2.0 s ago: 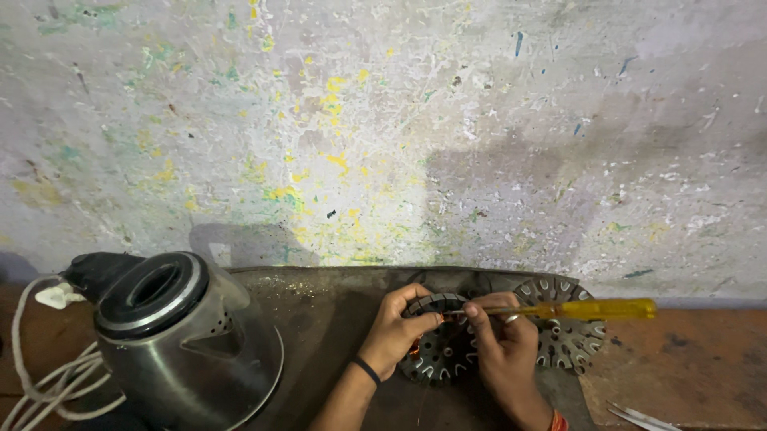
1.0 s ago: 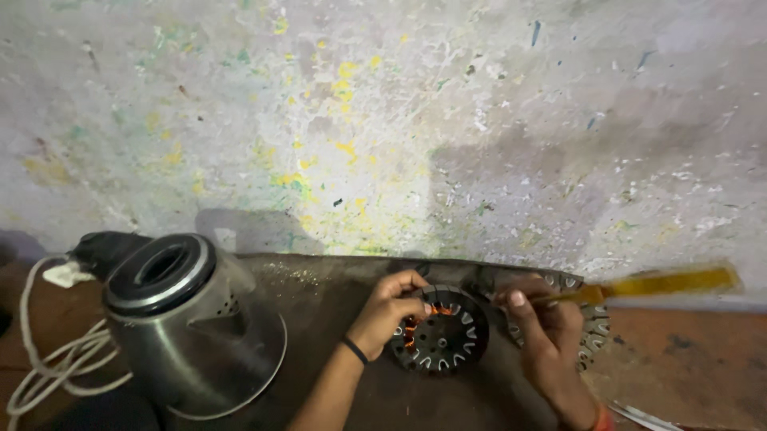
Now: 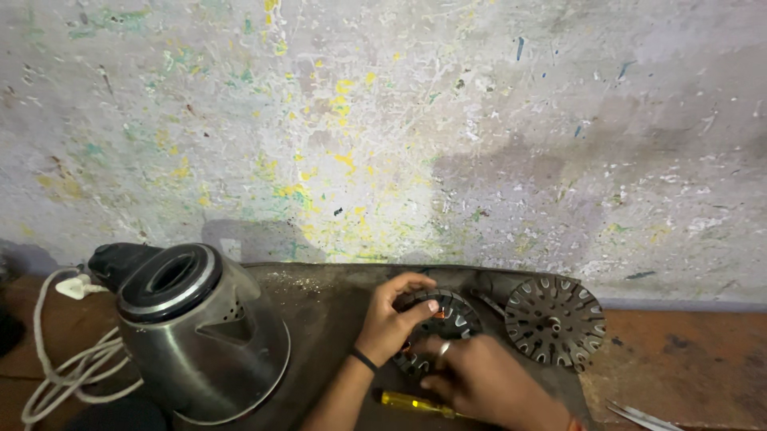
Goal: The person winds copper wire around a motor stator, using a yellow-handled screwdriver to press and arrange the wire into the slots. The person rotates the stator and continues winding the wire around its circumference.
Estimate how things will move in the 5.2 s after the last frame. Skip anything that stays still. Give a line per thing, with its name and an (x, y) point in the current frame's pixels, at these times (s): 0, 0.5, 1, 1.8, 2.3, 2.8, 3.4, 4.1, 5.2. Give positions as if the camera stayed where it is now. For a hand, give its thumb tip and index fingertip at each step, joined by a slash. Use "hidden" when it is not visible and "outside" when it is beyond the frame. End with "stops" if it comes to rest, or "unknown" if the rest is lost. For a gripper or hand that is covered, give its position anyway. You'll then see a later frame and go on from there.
motor stator with copper windings: (437, 332) (439, 331) (437, 333) (442, 328) (440, 338) (458, 344) (459, 346) (455, 344) (438, 336)
yellow-handled screwdriver: (446, 411) (446, 411) (524, 357) (513, 386) (506, 403) stops
thin copper wire strand: hidden hidden (392, 404) hidden hidden (480, 332) (470, 359) (470, 371) (449, 380)
left hand: (434, 305)/(434, 288) (435, 307)/(438, 291) (435, 305)/(438, 289) (429, 329)/(455, 327) (435, 330)/(435, 329) (470, 336)/(461, 328) (463, 330)/(450, 327) (458, 328)/(447, 326) (426, 306)/(444, 289)
right hand: (431, 385)/(424, 359) (429, 422)/(417, 394) (507, 329)/(511, 308) (424, 406)/(420, 397) (464, 322)/(459, 310) (476, 319)/(468, 309) (488, 312)/(486, 304) (487, 305)/(485, 295) (455, 350)/(452, 337)

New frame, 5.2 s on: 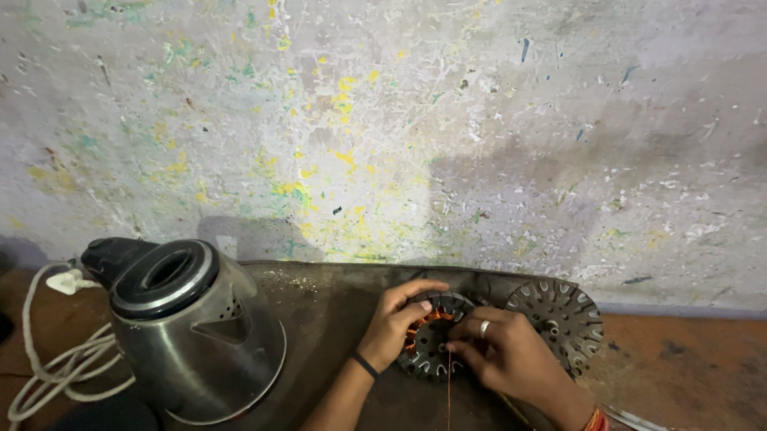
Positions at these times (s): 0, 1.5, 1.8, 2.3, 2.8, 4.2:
thin copper wire strand: (449, 381) hidden (420, 381) (425, 370) (418, 377) hidden
left hand: (427, 306)/(446, 289) (445, 317)/(440, 295) (442, 317)/(439, 292) (445, 319)/(439, 296) (446, 317)/(439, 296) (442, 319)/(454, 306)
right hand: (456, 351)/(453, 337) (417, 410)/(426, 408) (396, 428)/outside outside outside (429, 385)/(441, 374)

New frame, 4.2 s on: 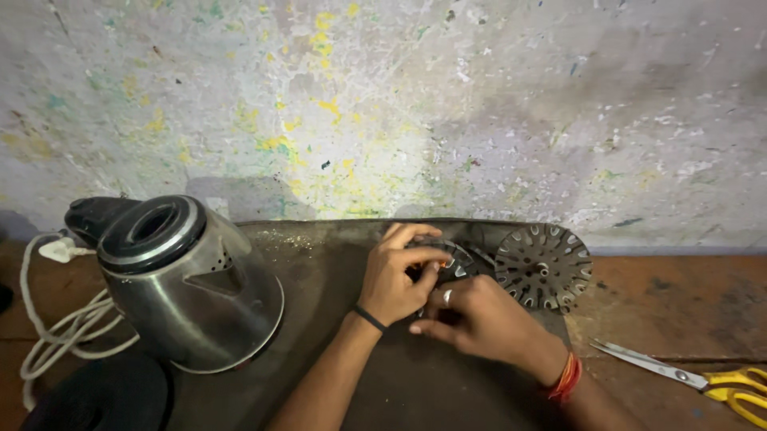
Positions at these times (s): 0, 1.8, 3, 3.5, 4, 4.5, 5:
thin copper wire strand: hidden hidden hidden hidden (506, 310) (487, 311) (458, 339)
left hand: (435, 265)/(447, 252) (437, 281)/(428, 272) (431, 282)/(424, 277) (441, 273)/(442, 243) (438, 251)/(434, 258) (449, 262)/(446, 260) (467, 284)/(443, 282)
right hand: (423, 329)/(436, 318) outside/(439, 428) unknown

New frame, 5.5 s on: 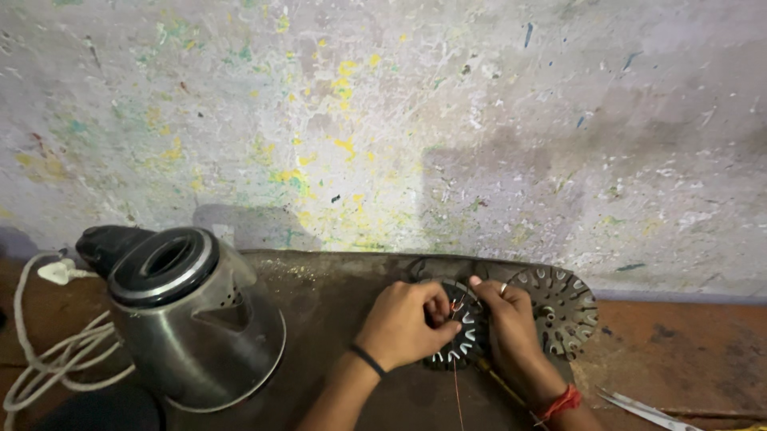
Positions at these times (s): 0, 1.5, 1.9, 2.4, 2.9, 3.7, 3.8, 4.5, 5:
thin copper wire strand: (457, 383) (451, 385) (467, 382) (438, 390) (422, 413) (401, 424) (400, 427) (406, 368) (393, 382)
left hand: (457, 325)/(442, 316) (453, 334)/(439, 333) (466, 319)/(433, 301) (443, 329)/(435, 297) (425, 336)/(436, 337) (423, 416)/(439, 418) (421, 423)/(436, 425) (413, 327)/(421, 328) (419, 327)/(419, 339)
right hand: (476, 281)/(477, 302) (484, 279)/(459, 303) (482, 281)/(457, 304) (483, 277)/(456, 304) (473, 280)/(463, 306) (472, 281)/(455, 293) (473, 282)/(458, 286) (470, 289)/(458, 295) (467, 291)/(457, 296)

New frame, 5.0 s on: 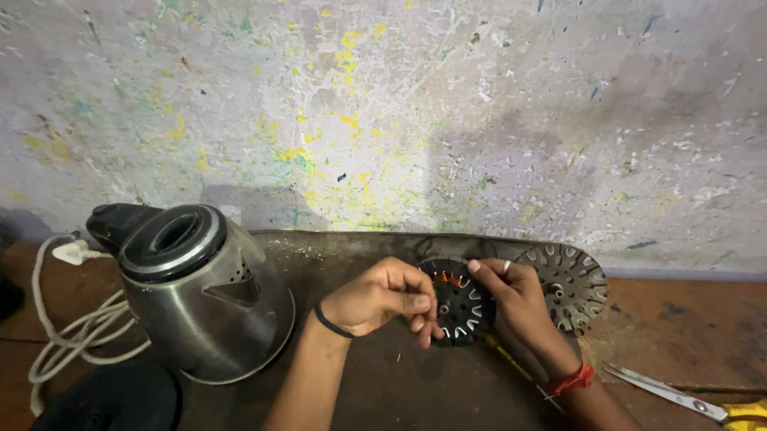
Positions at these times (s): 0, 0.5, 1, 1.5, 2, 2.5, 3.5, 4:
motor stator with copper windings: (451, 302) (451, 304) (449, 302) (448, 301) (441, 297) (440, 299) (409, 299) (405, 300)
thin copper wire strand: (399, 357) (391, 364) (383, 360) (381, 368) (379, 375) (383, 377) hidden hidden
left hand: (426, 303)/(426, 315) (423, 312)/(423, 324) (416, 308)/(416, 319) (401, 283)/(394, 300) (386, 240)/(362, 258) (436, 259)/(417, 257) (414, 254)/(441, 249) (412, 252)/(440, 251)
right hand: (475, 268)/(464, 273) (473, 268)/(463, 276) (474, 265)/(464, 273) (471, 269)/(467, 258) (457, 287)/(464, 264) (456, 287)/(466, 264) (460, 294)/(457, 276) (420, 338)/(422, 274)

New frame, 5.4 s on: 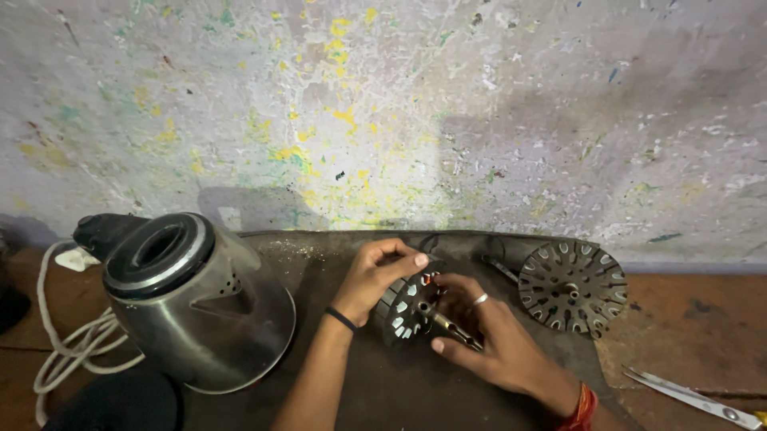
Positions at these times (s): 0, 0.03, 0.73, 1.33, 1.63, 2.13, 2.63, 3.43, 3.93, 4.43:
motor stator with copper windings: (412, 304) (413, 304) (413, 307) (409, 300) (400, 291) (405, 291) (411, 292) (421, 300) (417, 295) (413, 294)
yellow-handled screwdriver: hidden hidden hidden (519, 360) (520, 353) (504, 271) (575, 267) (553, 301) (529, 251) (522, 276)
left hand: (422, 261)/(421, 266) (422, 261)/(421, 266) (423, 261)/(423, 268) (408, 248)/(409, 257) (396, 249)/(400, 244) (410, 262)/(409, 249) (406, 258)/(417, 252) (427, 270)/(436, 262) (430, 267)/(428, 259) (426, 269)/(421, 258)
right hand: (435, 345)/(437, 281) (434, 346)/(436, 281) (438, 344)/(436, 279) (496, 339)/(506, 327) (503, 348)/(507, 336) (480, 300)/(486, 289) (501, 270)/(504, 270) (477, 277)/(483, 280) (461, 258)/(465, 260) (452, 269)/(457, 272)

